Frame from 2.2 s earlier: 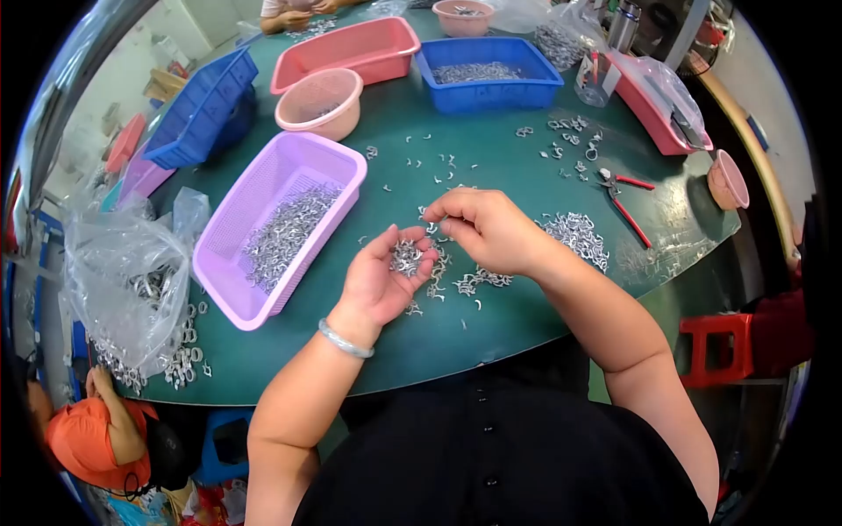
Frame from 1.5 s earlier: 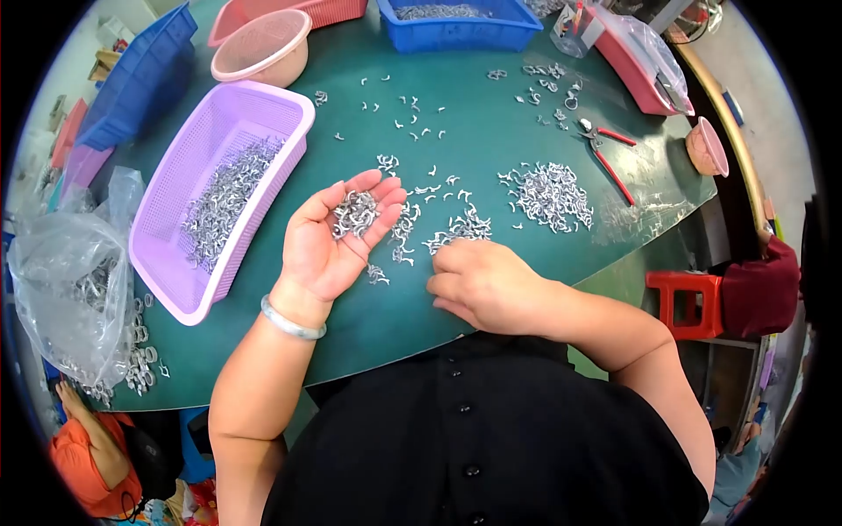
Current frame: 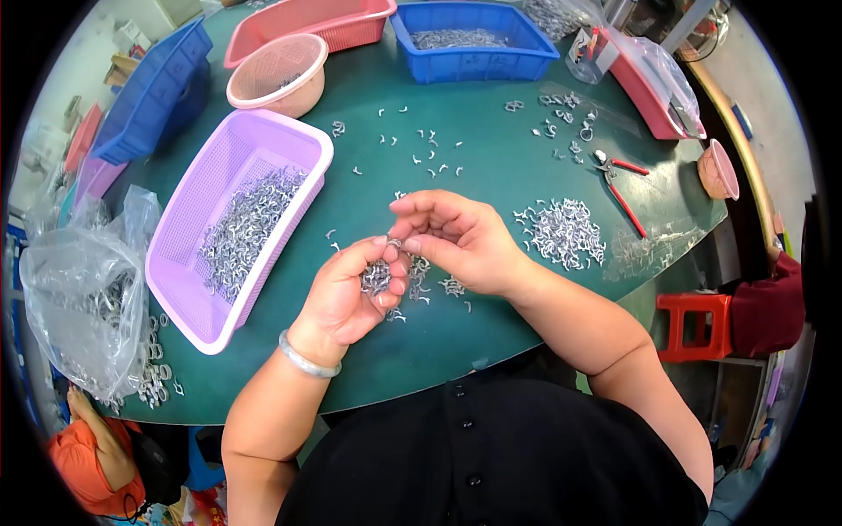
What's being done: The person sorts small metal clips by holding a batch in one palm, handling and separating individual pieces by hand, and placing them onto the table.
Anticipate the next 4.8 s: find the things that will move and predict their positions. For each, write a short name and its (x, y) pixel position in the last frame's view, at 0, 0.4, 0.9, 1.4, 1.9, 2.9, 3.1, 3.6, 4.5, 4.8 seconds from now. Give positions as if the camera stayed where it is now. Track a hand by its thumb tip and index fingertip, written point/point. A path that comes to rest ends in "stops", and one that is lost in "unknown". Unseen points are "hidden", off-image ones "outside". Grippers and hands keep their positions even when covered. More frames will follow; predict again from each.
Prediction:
handful of small metal clips: (376, 276) (382, 276) (387, 265) (393, 269) (390, 271) (391, 268) (392, 269) (391, 269) (392, 285) (392, 286)
left hand: (379, 235)/(388, 254) (377, 232)/(400, 254) (356, 223)/(413, 227) (363, 224)/(419, 231) (363, 221)/(420, 232) (364, 223)/(415, 231) (363, 224)/(416, 232) (364, 225)/(416, 231) (399, 248)/(418, 252) (400, 248)/(412, 254)
right hand: (412, 244)/(394, 210) (408, 245)/(401, 235) (421, 244)/(413, 236) (421, 244)/(418, 241) (427, 222)/(421, 230) (428, 254)/(422, 248) (427, 252)/(422, 251) (427, 250)/(421, 247) (418, 234)/(414, 241) (417, 233)/(412, 238)

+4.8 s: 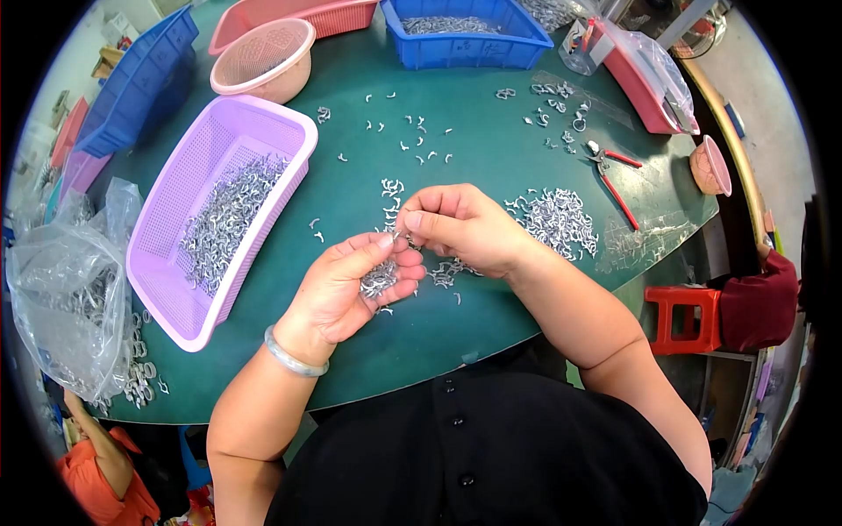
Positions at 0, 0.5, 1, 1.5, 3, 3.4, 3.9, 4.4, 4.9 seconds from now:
left hand: (387, 238)/(400, 244) (360, 215)/(409, 232) stops
right hand: (405, 222)/(400, 227) (433, 217)/(423, 210) (416, 251)/(408, 249) (413, 223)/(411, 227) (415, 239)/(413, 229) (439, 206)/(439, 196) (417, 247)/(409, 242) (417, 244)/(414, 242) (410, 232)/(410, 235)

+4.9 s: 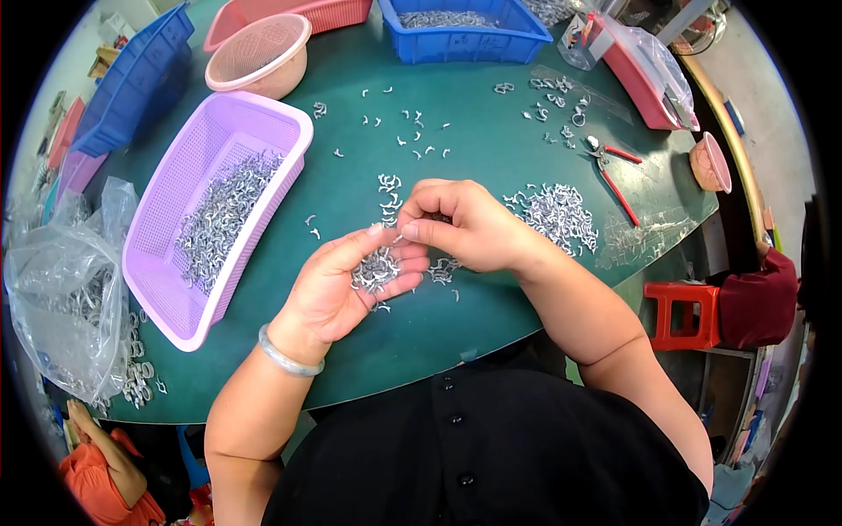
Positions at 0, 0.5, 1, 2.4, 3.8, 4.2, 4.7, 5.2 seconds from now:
left hand: (374, 224)/(406, 236) (381, 233)/(400, 244) (363, 217)/(409, 232) (348, 212)/(400, 220) stops
right hand: (408, 229)/(407, 231) (406, 233)/(395, 235) (425, 203)/(423, 203) (438, 197)/(432, 200) (426, 197)/(427, 212) (442, 179)/(436, 185) (408, 255)/(408, 245) (410, 235)/(404, 236)

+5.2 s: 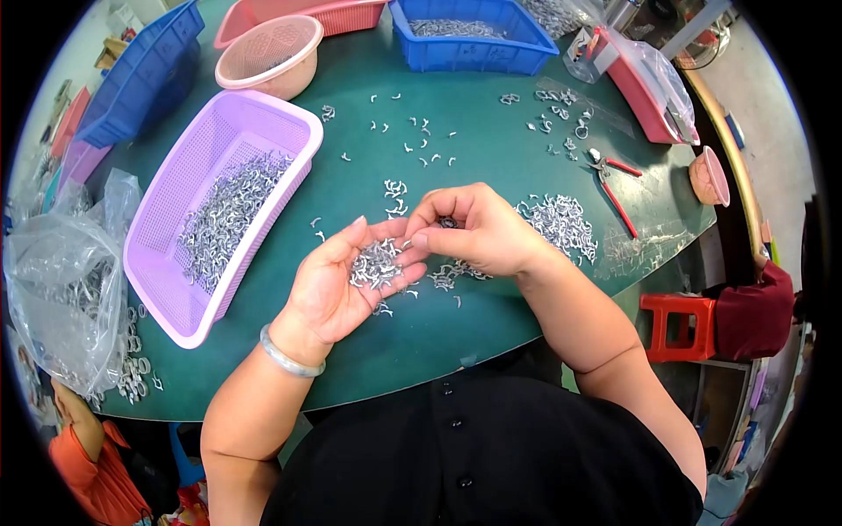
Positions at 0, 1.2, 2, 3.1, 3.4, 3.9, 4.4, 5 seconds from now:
handful of small metal clips: (376, 263) (379, 280) (383, 268) (382, 269) (382, 267) (382, 266) (383, 270) (385, 280)
left hand: (359, 217)/(406, 227) (388, 240)/(401, 246) (358, 214)/(416, 223) (358, 215)/(416, 230) (355, 215)/(414, 228) (356, 213)/(414, 226) (360, 214)/(418, 229) (390, 238)/(406, 242)
right hand: (417, 241)/(411, 241) (415, 243)/(408, 238) (555, 211)/(548, 202) (424, 245)/(416, 243) (430, 233)/(425, 232) (416, 245)/(409, 236) stops

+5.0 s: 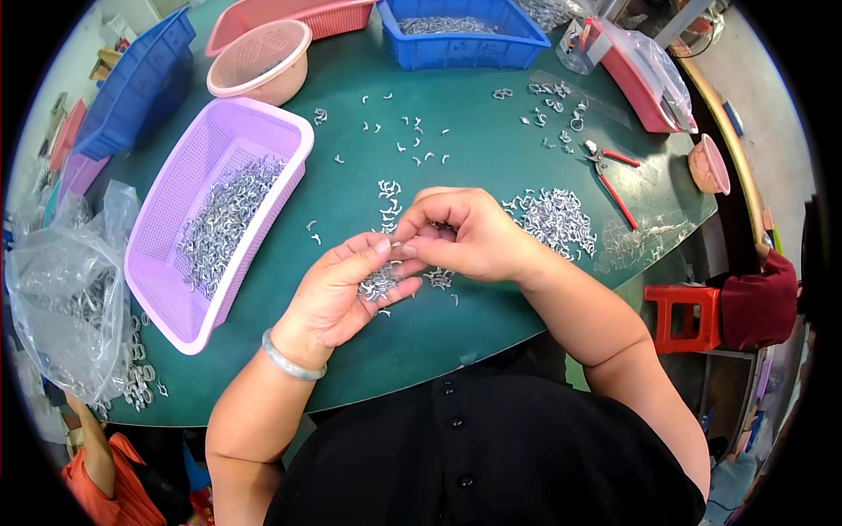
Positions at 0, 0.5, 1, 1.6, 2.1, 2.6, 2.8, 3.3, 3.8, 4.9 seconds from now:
handful of small metal clips: (379, 281) (373, 275) (374, 265) (374, 264) (372, 270) stops
left hand: (383, 239)/(398, 243) (370, 228)/(408, 241) (335, 212)/(402, 218) (330, 210)/(401, 218) (343, 216)/(403, 224) (358, 223)/(406, 226) (357, 224)/(403, 226) (357, 223)/(397, 222) stops
right hand: (412, 248)/(403, 242) (419, 207)/(415, 209) (182, 131)/(184, 126) (400, 239)/(390, 230) (403, 226)/(399, 229) (411, 206)/(408, 211) (433, 184)/(426, 184) (409, 232)/(412, 226) (410, 234)/(411, 225) (415, 226)/(417, 225)

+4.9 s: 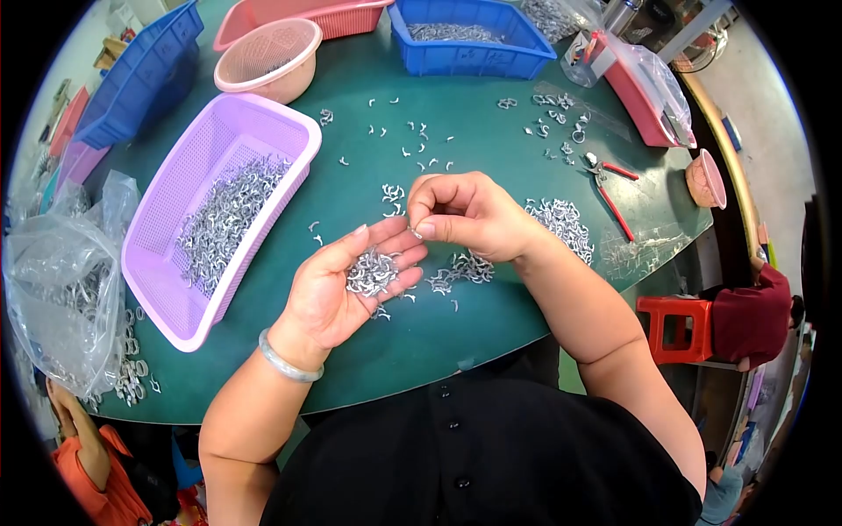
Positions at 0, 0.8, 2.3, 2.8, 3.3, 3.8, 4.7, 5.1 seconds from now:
right hand: (421, 231)/(423, 230) (409, 255)/(399, 247) (414, 217)/(409, 218) (424, 206)/(417, 209) (420, 238)/(410, 228) (409, 244)/(409, 241) (442, 208)/(429, 202) (410, 253)/(401, 246)

